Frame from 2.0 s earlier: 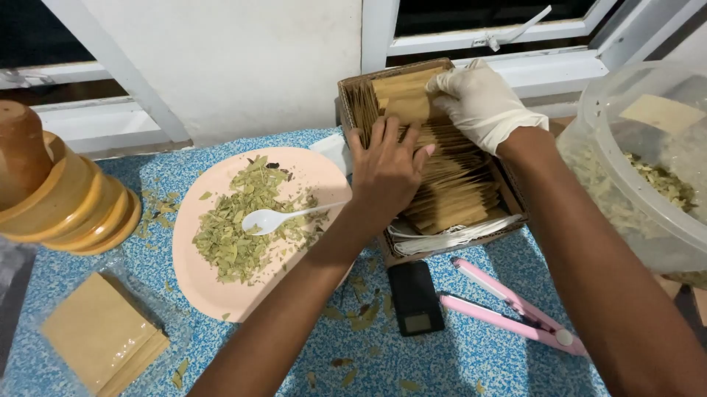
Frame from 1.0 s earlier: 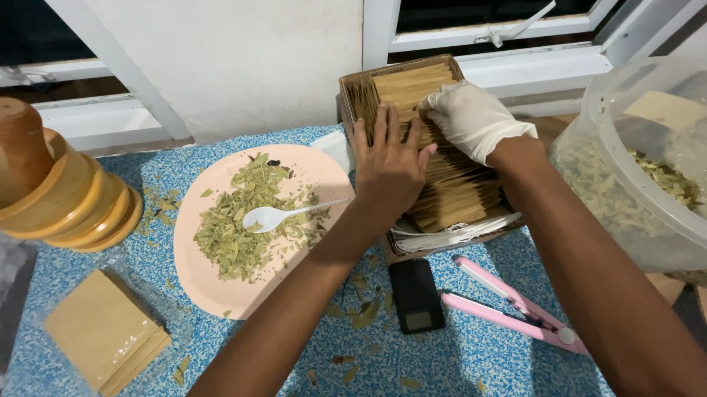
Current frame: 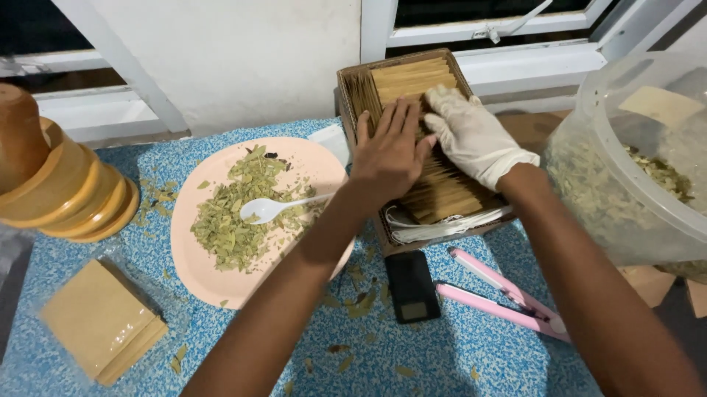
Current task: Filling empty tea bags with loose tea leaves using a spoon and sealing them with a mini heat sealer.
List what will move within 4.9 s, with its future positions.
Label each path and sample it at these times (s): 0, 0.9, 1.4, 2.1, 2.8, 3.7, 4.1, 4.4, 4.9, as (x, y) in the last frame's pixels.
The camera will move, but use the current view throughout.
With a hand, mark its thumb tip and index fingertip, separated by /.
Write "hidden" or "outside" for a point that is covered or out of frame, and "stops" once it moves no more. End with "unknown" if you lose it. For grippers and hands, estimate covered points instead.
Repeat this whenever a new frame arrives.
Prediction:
white tea bag with string: hidden hidden hidden hidden hidden (422, 227) (415, 217) (420, 178) (341, 221)
left hand: (435, 135)/(418, 102) (440, 155)/(387, 158) (430, 144)/(392, 161) (442, 184)/(417, 124) (405, 232)/(391, 241) (390, 218)/(395, 224) (402, 205)/(395, 214) (430, 186)/(397, 213) (347, 236)/(346, 243)
right hand: (425, 122)/(427, 94) (459, 136)/(476, 109) (463, 134)/(477, 108) (466, 160)/(470, 123) (443, 219)/(436, 206) (437, 213)/(432, 207) (426, 220)/(417, 210) (443, 185)/(436, 194) (354, 195)/(349, 193)

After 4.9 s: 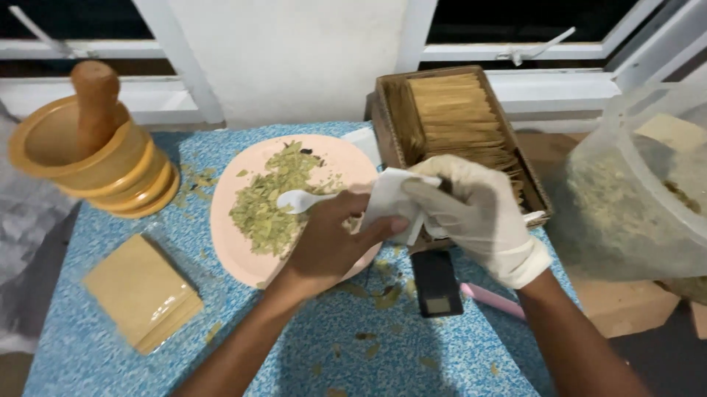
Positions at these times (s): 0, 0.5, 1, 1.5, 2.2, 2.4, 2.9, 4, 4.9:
white tea bag with string: (394, 204) (336, 249) (340, 256) (337, 257) (336, 255) (334, 257) (336, 254) (333, 262) (337, 272)
left hand: (402, 218)/(395, 226) (337, 245)/(329, 242) (336, 248)/(334, 242) (339, 258)/(323, 249) (337, 248)/(329, 244) (333, 248)/(323, 242) (338, 247)/(325, 243) (336, 249)/(326, 247) (339, 252)/(334, 252)
right hand: (409, 181)/(405, 179) (328, 242)/(331, 245) (338, 247)/(342, 242) (334, 258)/(341, 243) (342, 245)/(345, 239) (345, 252)/(349, 243) (343, 245)/(342, 239) (339, 250)/(339, 245) (332, 267)/(332, 254)

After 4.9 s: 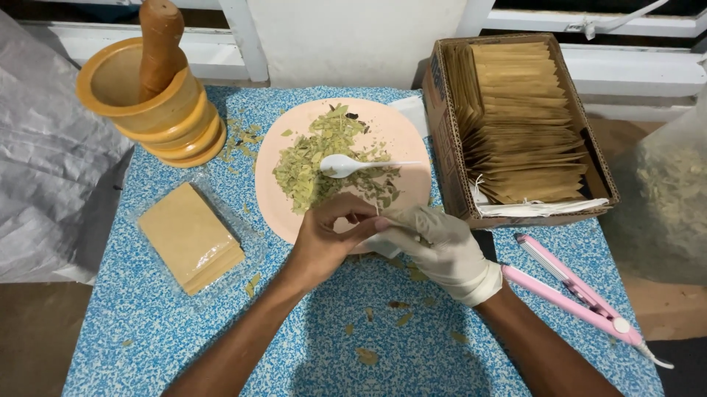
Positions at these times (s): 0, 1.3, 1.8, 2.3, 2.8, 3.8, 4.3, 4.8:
white tea bag with string: (383, 239) (380, 235) (388, 239) (391, 239) (395, 241) (398, 236) (397, 232) (393, 220)
left hand: (387, 221)/(381, 220) (363, 206)/(363, 208) (376, 219)/(376, 218) (358, 209)/(358, 208) (385, 230)/(382, 200) (387, 227)/(383, 219) (384, 224)/(381, 216) (382, 222)/(378, 215)
right hand: (379, 235)/(381, 221) (390, 244)/(389, 229) (389, 243)/(391, 220) (389, 221)/(393, 208) (384, 219)/(389, 209) (379, 217)/(386, 204) (387, 213)/(391, 204) (395, 209)/(397, 203)

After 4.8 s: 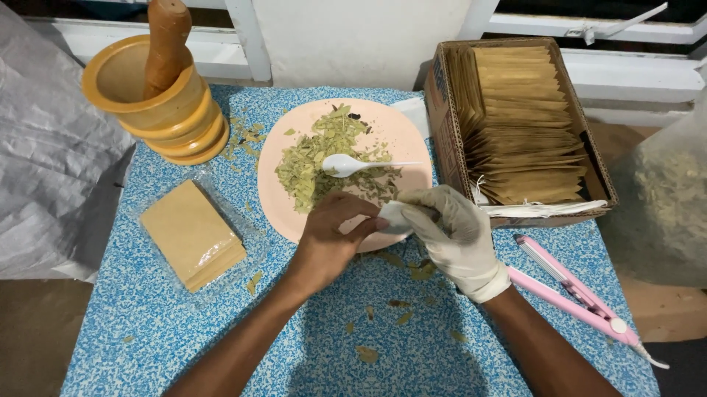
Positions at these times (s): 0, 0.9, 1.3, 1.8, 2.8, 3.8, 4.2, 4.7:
white tea bag with string: (394, 218) (385, 214) (385, 214) (382, 212) (374, 205) (387, 217) (386, 221) (385, 223)
pink mini heat sealer: (570, 291) (570, 291) (559, 285) (570, 286) (396, 208) (409, 223) stops
left hand: (384, 220)/(379, 213) (365, 223)/(363, 209) (364, 223)/(364, 209) (360, 219)/(360, 207) (351, 216)/(350, 197) (360, 223)/(361, 211) (362, 225)/(362, 215) (366, 227)/(363, 218)
right hand: (397, 207)/(399, 202) (484, 279)/(487, 247) (522, 304)/(561, 247) (554, 303)/(580, 265) (377, 221)/(370, 187) (406, 234)/(417, 219) (403, 220)/(392, 216) (421, 233)/(427, 225)

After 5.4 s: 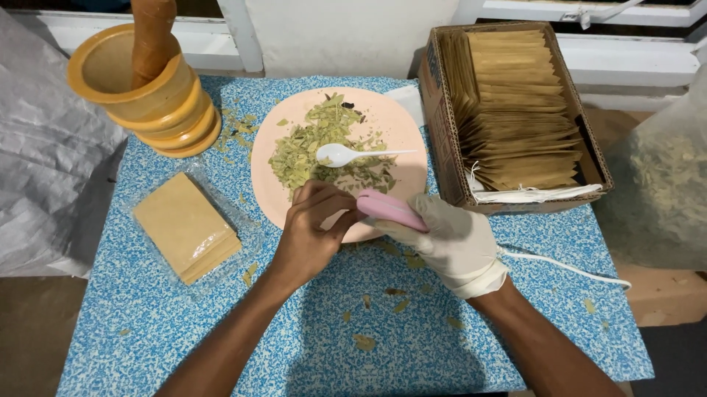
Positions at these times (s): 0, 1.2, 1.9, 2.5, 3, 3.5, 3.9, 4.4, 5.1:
right hand: (408, 229)/(426, 226) (387, 227)/(416, 232) (386, 231)/(418, 236) (387, 233)/(417, 235) (386, 231)/(420, 234) (391, 220)/(430, 235) (386, 228)/(422, 236) (385, 235)/(415, 237) (382, 230)/(418, 235)

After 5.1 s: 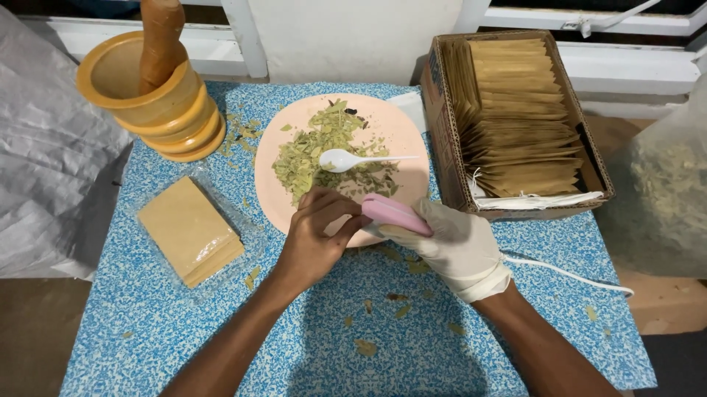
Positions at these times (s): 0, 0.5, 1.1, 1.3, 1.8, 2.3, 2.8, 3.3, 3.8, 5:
white tea bag with string: (380, 223) (381, 223) (380, 223) (380, 223) (380, 223) (380, 223) (379, 223) (380, 224) (381, 223) (359, 189)
pink mini heat sealer: (409, 218) (409, 219) (409, 219) (409, 219) (408, 219) (409, 219) (409, 219) (410, 218) (411, 218) (501, 261)
left hand: (363, 214)/(363, 216) (363, 215)/(363, 215) (364, 215)/(363, 215) (364, 216)/(363, 216) (363, 216)/(363, 215) (363, 216)/(363, 216) (364, 218)/(363, 216) (365, 216)/(363, 216) (363, 215)/(363, 215) (342, 197)/(338, 183)
right hand: (385, 235)/(420, 240) (380, 237)/(414, 240) (386, 237)/(422, 242) (386, 236)/(419, 242) (389, 237)/(425, 242) (383, 235)/(420, 241) (393, 240)/(419, 241) (381, 236)/(416, 242) (388, 234)/(423, 241) (472, 288)/(490, 234)

